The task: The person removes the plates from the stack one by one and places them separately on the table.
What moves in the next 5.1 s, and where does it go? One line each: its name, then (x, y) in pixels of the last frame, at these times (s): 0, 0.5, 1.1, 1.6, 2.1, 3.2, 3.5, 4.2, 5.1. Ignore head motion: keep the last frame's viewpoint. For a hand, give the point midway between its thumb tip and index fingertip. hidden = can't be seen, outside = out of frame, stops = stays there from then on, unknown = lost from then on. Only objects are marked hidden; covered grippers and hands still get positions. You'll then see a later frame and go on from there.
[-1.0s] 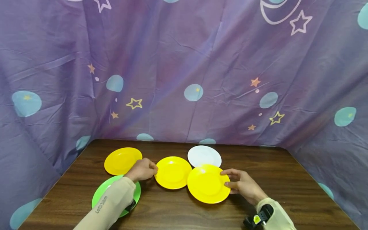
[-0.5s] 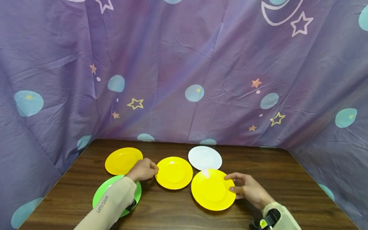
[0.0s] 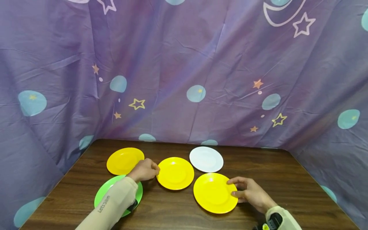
right hand: (232, 187) (232, 189) (235, 190) (234, 187) (222, 173) (197, 169) (196, 167) (196, 168) (198, 170)

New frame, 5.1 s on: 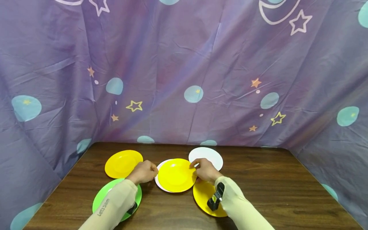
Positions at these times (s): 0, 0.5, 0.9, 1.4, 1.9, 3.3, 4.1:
yellow plastic plate: (177, 175) (179, 176) (180, 176) (185, 174) (189, 167) (227, 156) (245, 162)
right hand: (197, 171) (198, 171) (200, 170) (203, 168) (208, 163) (243, 160) (260, 168)

